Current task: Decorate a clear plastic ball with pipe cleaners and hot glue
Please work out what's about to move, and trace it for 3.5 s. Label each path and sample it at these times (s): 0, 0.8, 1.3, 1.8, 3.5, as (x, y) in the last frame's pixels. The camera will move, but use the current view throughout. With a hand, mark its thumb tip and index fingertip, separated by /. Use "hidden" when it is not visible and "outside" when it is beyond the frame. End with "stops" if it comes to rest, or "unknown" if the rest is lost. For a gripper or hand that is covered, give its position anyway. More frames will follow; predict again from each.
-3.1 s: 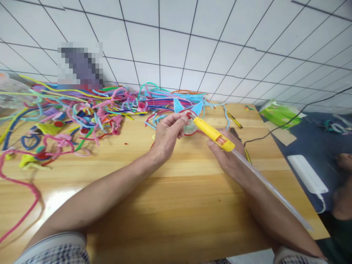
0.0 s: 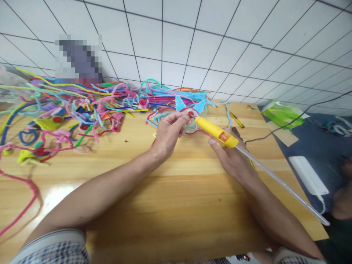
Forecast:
yellow hot glue gun: (218, 133) (217, 133) (217, 133) (216, 133) (276, 147)
right hand: (209, 139)/(212, 142) (209, 139)/(213, 142) (209, 139)/(212, 142) (208, 139)/(212, 142) (265, 153)/(272, 159)

